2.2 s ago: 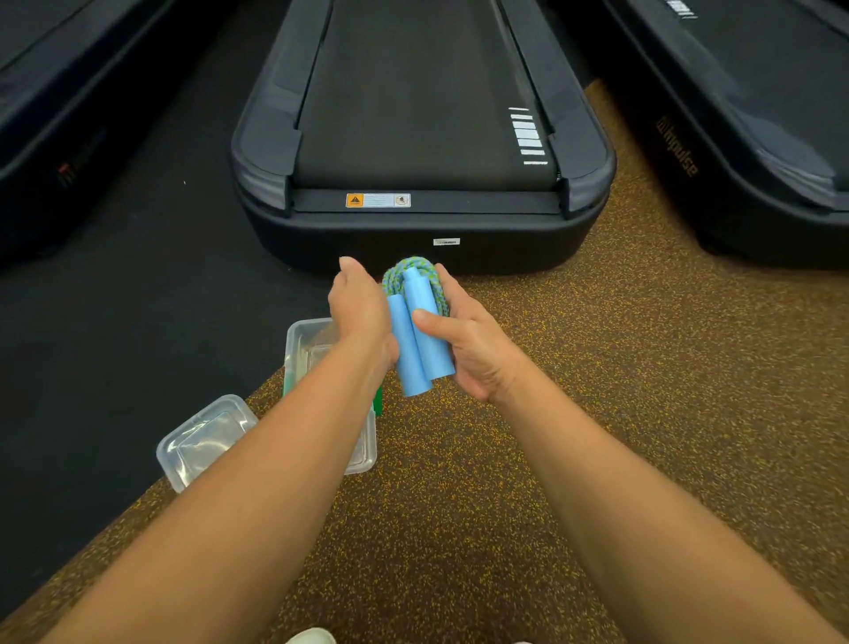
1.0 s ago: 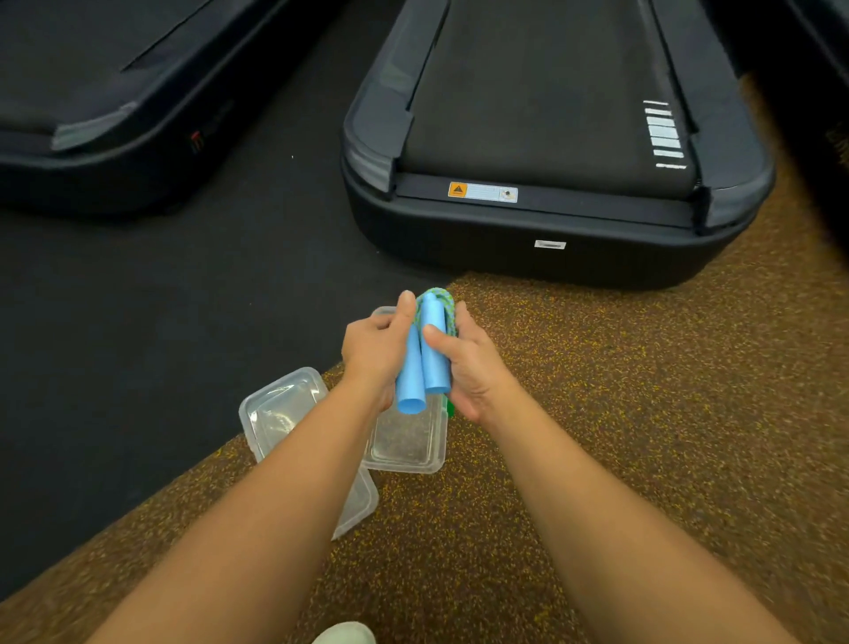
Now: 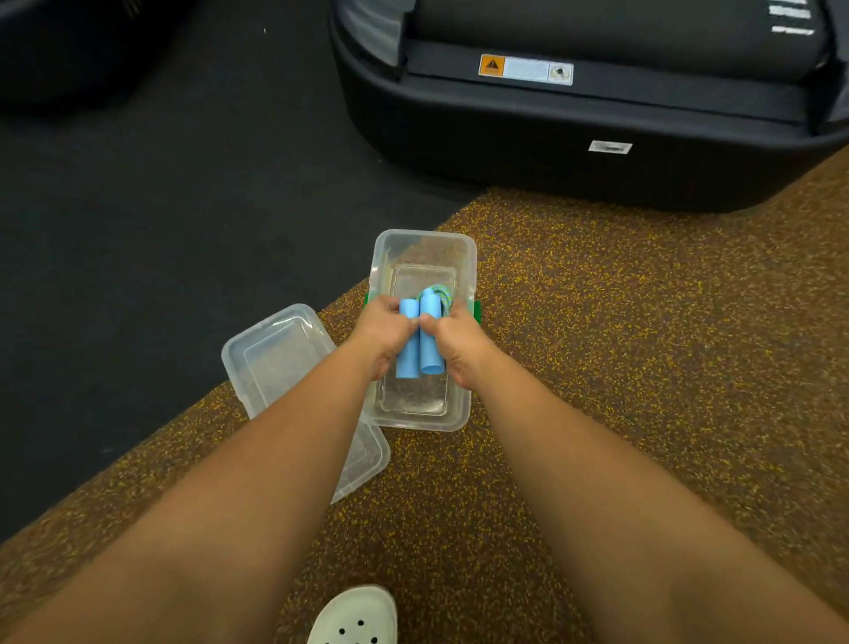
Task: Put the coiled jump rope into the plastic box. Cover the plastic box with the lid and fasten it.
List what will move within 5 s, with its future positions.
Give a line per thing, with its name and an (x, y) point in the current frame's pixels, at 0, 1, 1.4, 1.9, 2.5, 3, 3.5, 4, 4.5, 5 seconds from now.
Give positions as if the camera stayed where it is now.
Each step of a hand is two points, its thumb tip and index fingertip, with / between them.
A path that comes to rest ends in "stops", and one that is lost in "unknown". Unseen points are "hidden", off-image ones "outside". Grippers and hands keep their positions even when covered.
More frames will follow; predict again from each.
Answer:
clear plastic lid: (302, 401) (302, 401) (302, 401) (302, 401) (302, 401) (297, 407) (299, 409) (291, 396) (257, 376) (327, 341)
left hand: (422, 325)/(412, 307) (410, 332)/(415, 322) (403, 326)/(404, 306) (361, 314)/(369, 302) (280, 368)/(272, 352) (286, 401)/(241, 390) (281, 402)/(249, 400) (247, 393)/(246, 385) (202, 370)/(197, 361) (261, 321)/(268, 315)
right hand: (415, 322)/(430, 307) (420, 333)/(456, 301) (421, 332)/(451, 299) (396, 334)/(391, 304) (317, 437)/(313, 403) (330, 483)/(352, 413) (342, 483)/(344, 411) (323, 479)/(331, 404) (306, 438)/(302, 377) (392, 371)/(400, 345)

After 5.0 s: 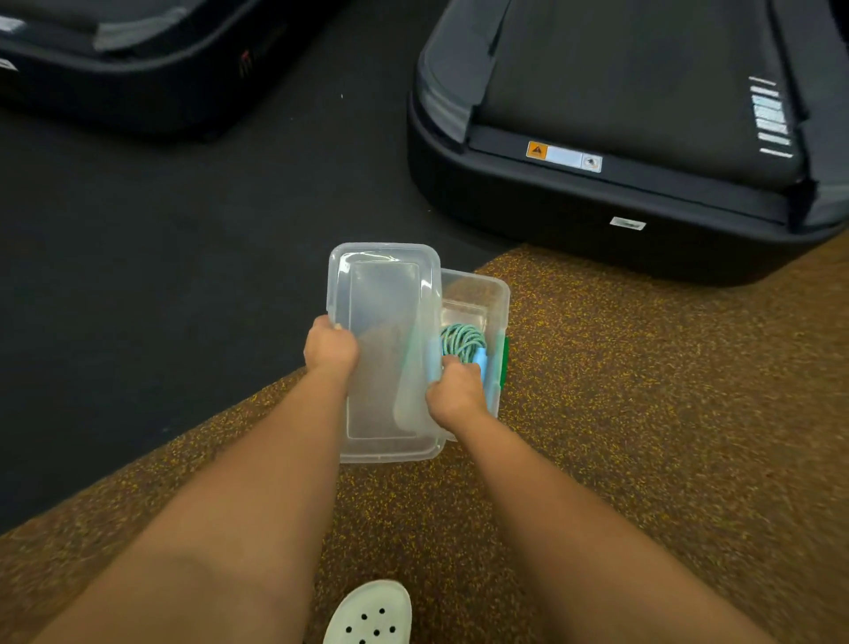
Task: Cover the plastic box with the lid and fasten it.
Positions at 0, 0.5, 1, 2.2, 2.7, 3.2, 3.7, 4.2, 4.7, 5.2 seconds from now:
green jump rope with blue handles: (460, 356) (460, 356) (460, 356) (460, 356) (460, 356) (460, 356) (507, 385) (545, 412) (556, 418) (556, 416)
clear plastic box with green latches: (459, 355) (459, 355) (459, 355) (459, 355) (459, 355) (459, 355) (511, 384) (558, 409) (568, 415) (565, 415)
clear plastic lid: (386, 352) (445, 340) (453, 349) (456, 353) (456, 353) (459, 356) (510, 381) (557, 407) (567, 412) (565, 411)
left hand: (335, 328)/(337, 325) (401, 334)/(415, 324) (408, 346)/(416, 318) (406, 356)/(408, 322) (403, 359)/(406, 335) (408, 359)/(412, 335) (451, 363)/(465, 347) (508, 377)/(526, 353) (510, 385)/(538, 349) (511, 388)/(476, 356)
right hand: (438, 383)/(444, 364) (495, 376)/(499, 362) (500, 381)/(501, 371) (500, 382)/(503, 377) (501, 387)/(502, 381) (502, 390)/(506, 383) (523, 442)/(515, 426) (532, 463)/(531, 446) (526, 462)/(526, 446) (597, 426)/(632, 445)

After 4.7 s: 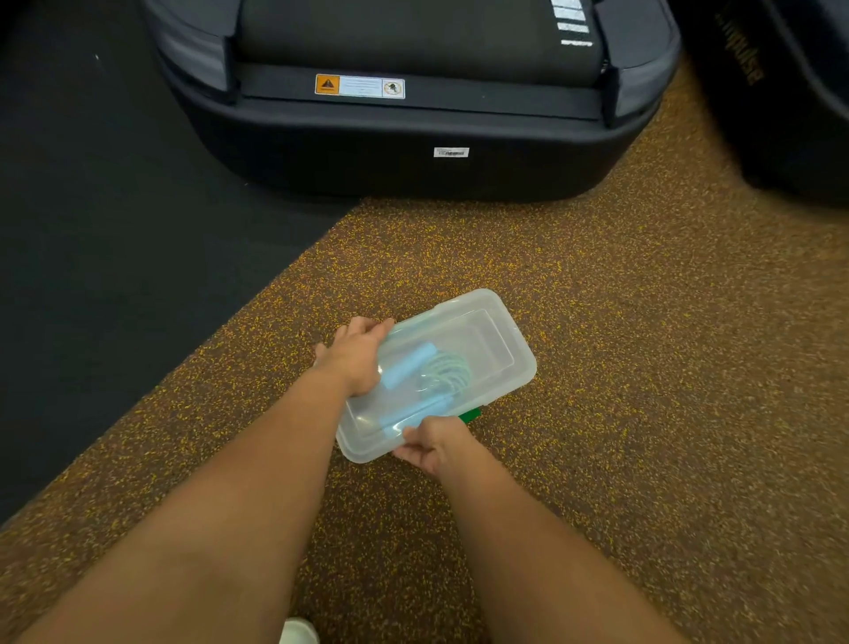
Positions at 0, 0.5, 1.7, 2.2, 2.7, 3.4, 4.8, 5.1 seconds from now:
left hand: (364, 366)/(389, 316) (368, 368)/(324, 343) (319, 365)/(313, 329) (312, 369)/(311, 324) (368, 367)/(361, 316) (396, 376)/(363, 311) (395, 377)/(368, 310) (394, 375)/(394, 306)
right hand: (401, 442)/(401, 423) (464, 380)/(507, 386) (524, 408)/(520, 396) (509, 393)/(536, 376) (446, 331)/(464, 302) (433, 319)/(446, 312) (427, 323)/(424, 308) (430, 326)/(426, 307)

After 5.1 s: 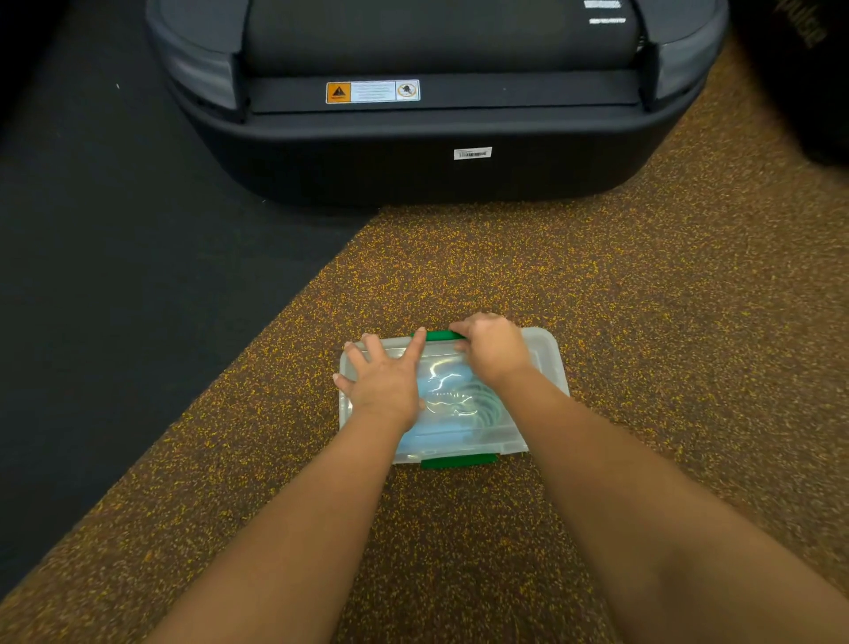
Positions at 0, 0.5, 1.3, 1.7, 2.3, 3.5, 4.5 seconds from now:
left hand: (421, 397)/(418, 323) (416, 399)/(418, 323) (416, 450)/(425, 407) (395, 465)/(429, 416) (428, 489)/(427, 420) (424, 448)/(428, 426) (411, 411)/(414, 396)
right hand: (458, 342)/(452, 321) (463, 342)/(452, 321) (497, 475)/(479, 423) (506, 451)/(537, 442) (494, 448)/(534, 446) (475, 454)/(482, 438) (486, 415)/(479, 389)

